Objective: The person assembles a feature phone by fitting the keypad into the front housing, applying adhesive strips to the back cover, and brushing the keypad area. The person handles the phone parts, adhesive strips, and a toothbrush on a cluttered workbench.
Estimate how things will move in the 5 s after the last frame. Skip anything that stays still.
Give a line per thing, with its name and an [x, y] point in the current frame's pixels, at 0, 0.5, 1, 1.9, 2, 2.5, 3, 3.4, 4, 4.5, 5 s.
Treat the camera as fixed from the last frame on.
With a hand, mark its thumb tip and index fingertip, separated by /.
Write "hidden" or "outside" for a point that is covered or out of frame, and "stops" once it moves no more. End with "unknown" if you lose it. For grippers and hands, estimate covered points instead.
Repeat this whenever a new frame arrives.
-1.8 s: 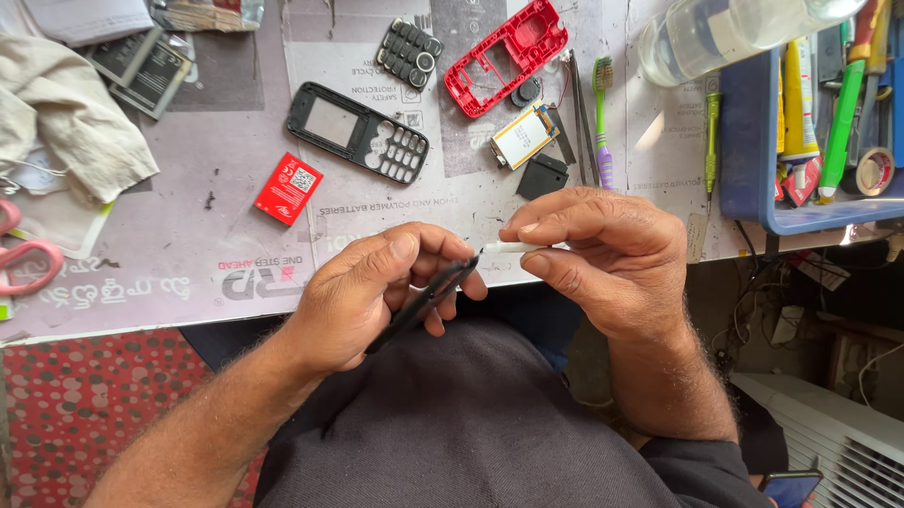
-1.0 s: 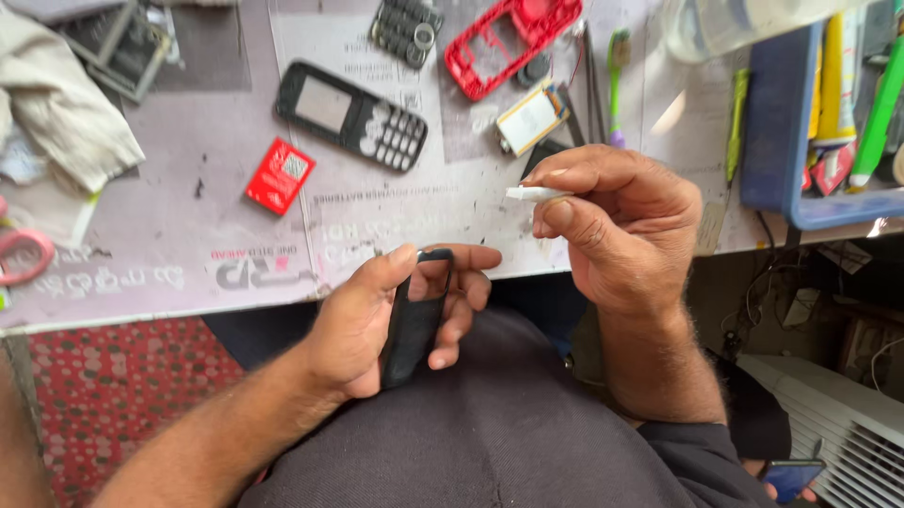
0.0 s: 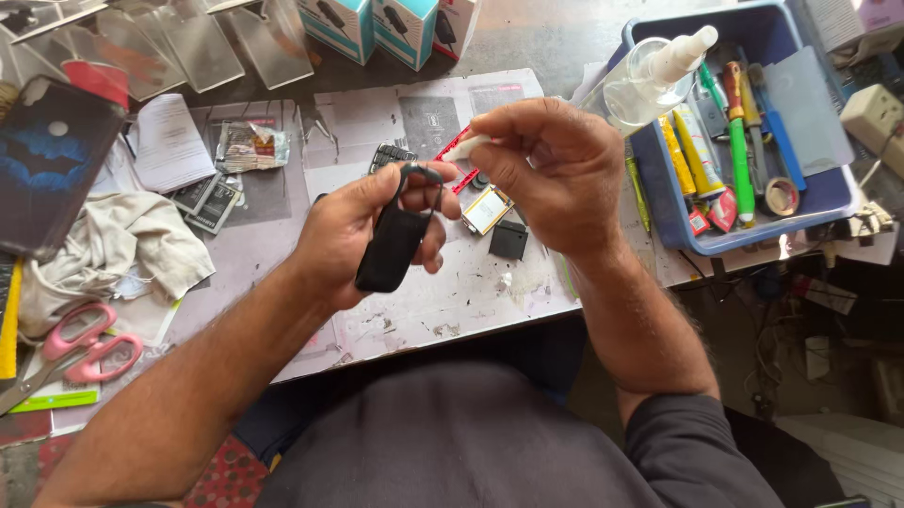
black phone back cover: [397, 231] [406, 229] [407, 217] stops
small white glue tube: [466, 147] [447, 147] [438, 129] [440, 123] [442, 122] [446, 119] [444, 120] [434, 127] [432, 135] [429, 137] [438, 128]
left hand: [385, 167]/[452, 178] [394, 155]/[460, 175] [396, 155]/[455, 170] [395, 148]/[458, 162] [394, 147]/[457, 163] [395, 146]/[459, 161] [392, 144]/[458, 163] [391, 143]/[458, 163] [389, 144]/[447, 171] [387, 145]/[439, 176] [387, 143]/[457, 158]
right hand: [475, 156]/[483, 134] [454, 148]/[458, 122] [444, 135]/[447, 98] [448, 124]/[451, 98] [451, 121]/[455, 93] [455, 116]/[463, 95] [456, 115]/[465, 91] [449, 122]/[454, 101] [440, 130]/[447, 111] [435, 134]/[443, 112] [446, 124]/[453, 104]

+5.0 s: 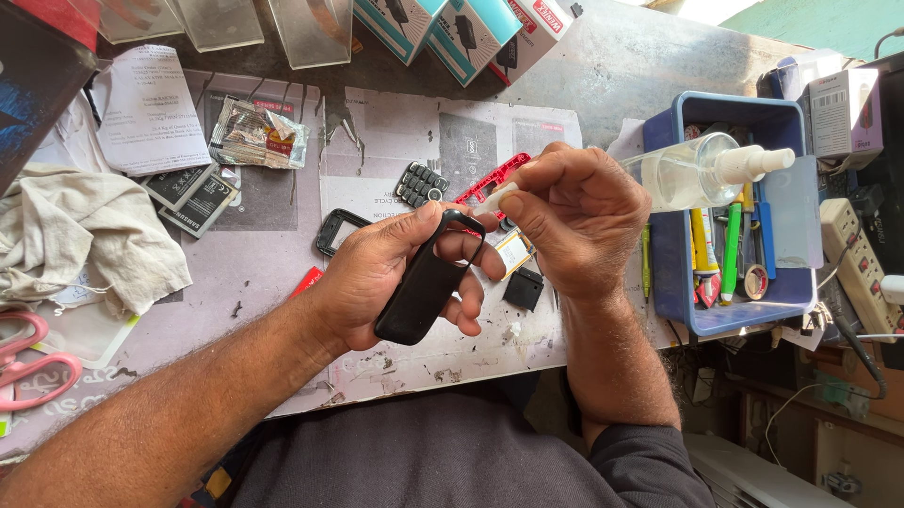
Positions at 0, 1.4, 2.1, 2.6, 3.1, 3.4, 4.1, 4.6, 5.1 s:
black phone back cover: [428, 279] [432, 287] [435, 227] stops
small white glue tube: [496, 199] [509, 204] [471, 219] [454, 222] stops
left hand: [426, 195]/[499, 225] [439, 211]/[497, 227] [459, 254]/[418, 156] [453, 255]/[414, 164] [453, 255]/[415, 167] [453, 256]/[415, 165] [447, 253]/[415, 164] stops
right hand: [505, 195]/[523, 179] [524, 202]/[544, 176] [468, 219]/[492, 194] [447, 226]/[472, 202] [444, 222]/[466, 201] [447, 221]/[472, 201] [447, 226]/[473, 207] [446, 222]/[473, 202] [440, 221]/[468, 203]

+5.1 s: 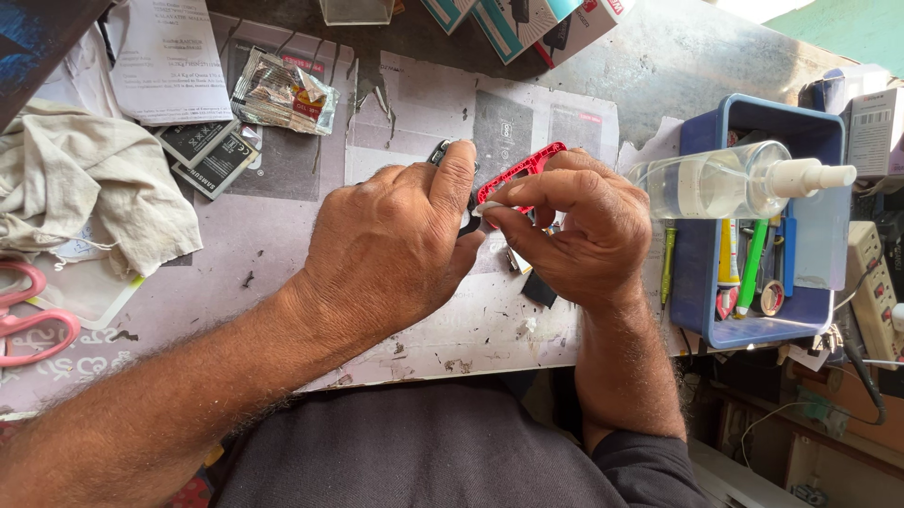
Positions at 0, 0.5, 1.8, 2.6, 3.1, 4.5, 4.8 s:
small white glue tube: [492, 207] [493, 206] [491, 205] [580, 176] [603, 174] [443, 288] [443, 288]
left hand: [477, 244]/[457, 144] [479, 242]/[457, 143] [477, 251]/[447, 189] [473, 252]/[449, 176] [483, 250]/[456, 179] [452, 179]/[458, 176] [446, 185]/[454, 185]
right hand: [480, 207]/[514, 190] [484, 207]/[521, 189] [485, 205]/[512, 187] [605, 180]/[618, 157] [626, 175]/[620, 154] [531, 173]/[525, 151] [511, 182]/[498, 163]

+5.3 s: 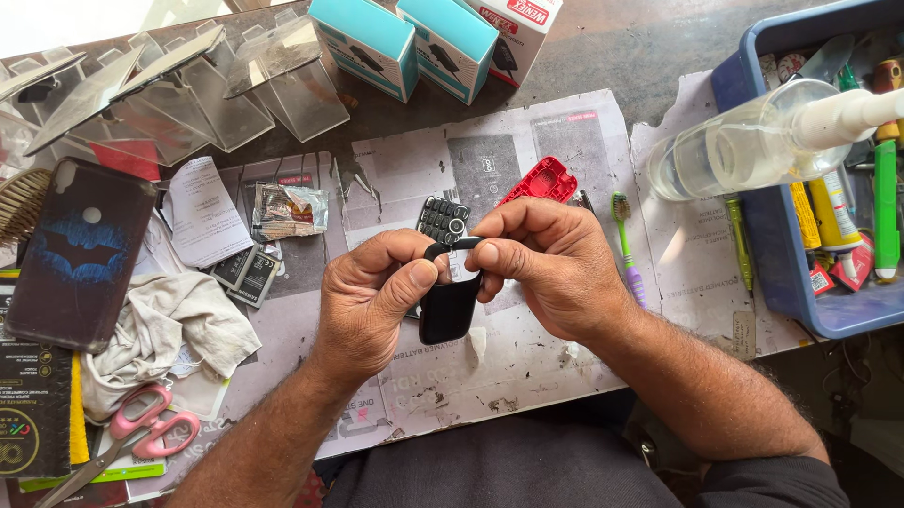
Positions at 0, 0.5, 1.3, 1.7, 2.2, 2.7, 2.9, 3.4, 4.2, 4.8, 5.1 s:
black phone back cover: [449, 294] [451, 293] [418, 283] [434, 287] [441, 316] [445, 320] [449, 311] [450, 310] [455, 312] [452, 315] [441, 297]
small white glue tube: [477, 343] [477, 343] [480, 353] [498, 328] [529, 284] [517, 249] [518, 247] [517, 243] stops
left hand: [427, 272]/[440, 268] [429, 271]/[441, 268] [383, 255]/[399, 268] [418, 244]/[427, 261] [426, 257]/[445, 280] [452, 277]/[486, 291] [473, 308]/[500, 291] [474, 308]/[500, 295] [466, 310]/[508, 295] [464, 280]/[477, 294] [464, 290]/[451, 271]
right hand: [493, 249]/[482, 238] [493, 252]/[480, 238] [502, 354]/[485, 353] [502, 356]/[483, 344] [547, 302]/[544, 290] [526, 258]/[529, 236] [520, 252]/[527, 223] [520, 249]/[526, 218] [513, 249]/[521, 218] [515, 248]/[522, 217] [517, 247]/[512, 235]

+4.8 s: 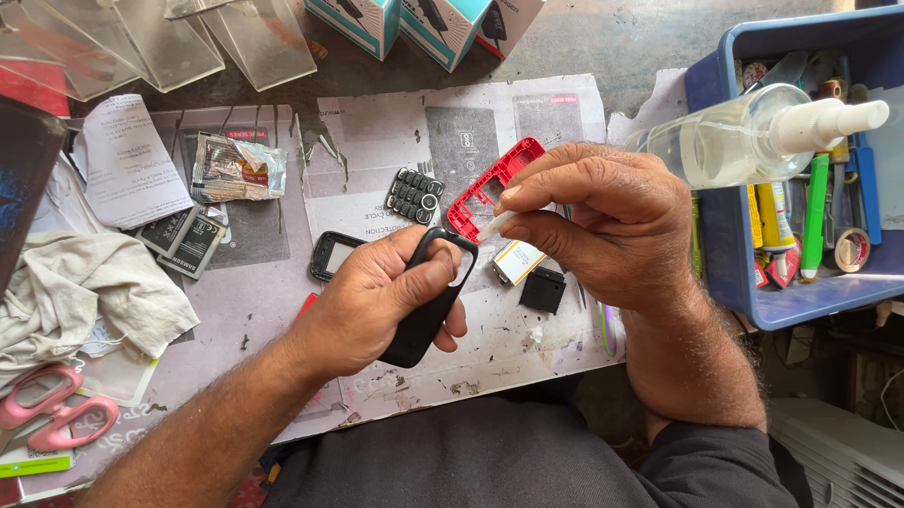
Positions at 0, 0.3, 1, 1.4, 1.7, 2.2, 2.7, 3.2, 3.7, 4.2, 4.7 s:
black phone back cover: [427, 299] [417, 280] [414, 276] [419, 285] [428, 295] [425, 301] [422, 301] [423, 310] stops
small white glue tube: [496, 226] [498, 223] [507, 218] [513, 215] [493, 229] [471, 239] [511, 229] [533, 215] [492, 228] stops
left hand: [443, 262]/[454, 277] [444, 273]/[429, 251] [439, 275]/[432, 253] [440, 282]/[433, 259] [449, 292]/[443, 269] [448, 298]/[448, 275] [444, 297]/[442, 274] [451, 305]/[456, 287] stops
right hand: [505, 232]/[518, 198] [508, 230]/[506, 217] [504, 251]/[461, 237] [516, 217]/[521, 194] [500, 236]/[522, 208] [478, 245]/[495, 231] [521, 232]/[554, 204] [558, 213]/[606, 177] [516, 225]/[556, 187] stops

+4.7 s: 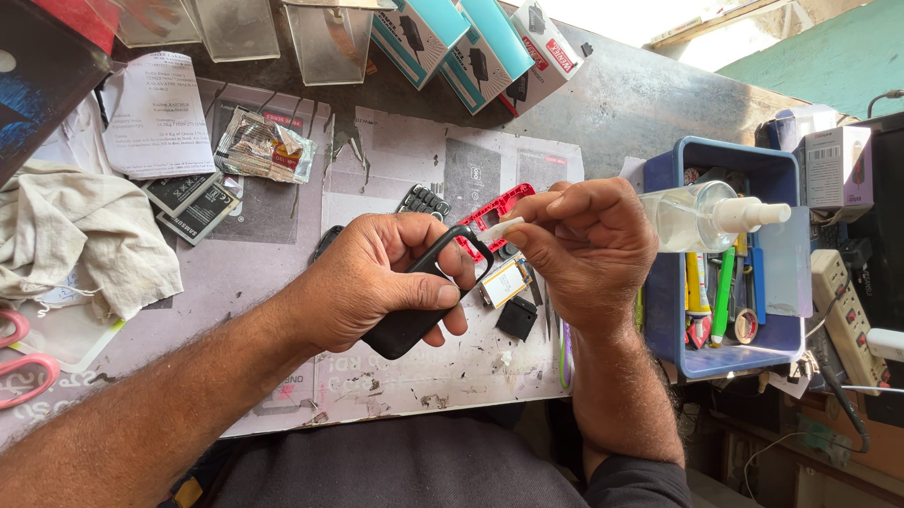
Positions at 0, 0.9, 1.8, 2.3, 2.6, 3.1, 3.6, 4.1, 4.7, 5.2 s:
black phone back cover: [427, 294] [425, 294] [403, 279] [408, 282] [409, 277] [409, 278] [409, 284] [413, 290] [415, 292] [431, 266]
small white glue tube: [501, 230] [491, 234] [451, 303] [435, 330] stops
left hand: [455, 291]/[459, 276] [453, 292]/[457, 277] [397, 215]/[409, 256] [414, 229]/[424, 261] [412, 221]/[428, 245] [411, 222]/[422, 246] [416, 230]/[423, 249] [418, 232]/[427, 255] [420, 235]/[425, 260] [423, 221]/[433, 237]
right hand: [516, 229]/[557, 207] [512, 230]/[554, 210] [448, 301]/[452, 289] [474, 242]/[464, 229] [474, 242]/[463, 231] [475, 241]/[462, 232] [471, 247]/[459, 237] [469, 246]/[457, 237] [467, 249]/[456, 240] [457, 261]/[471, 200]

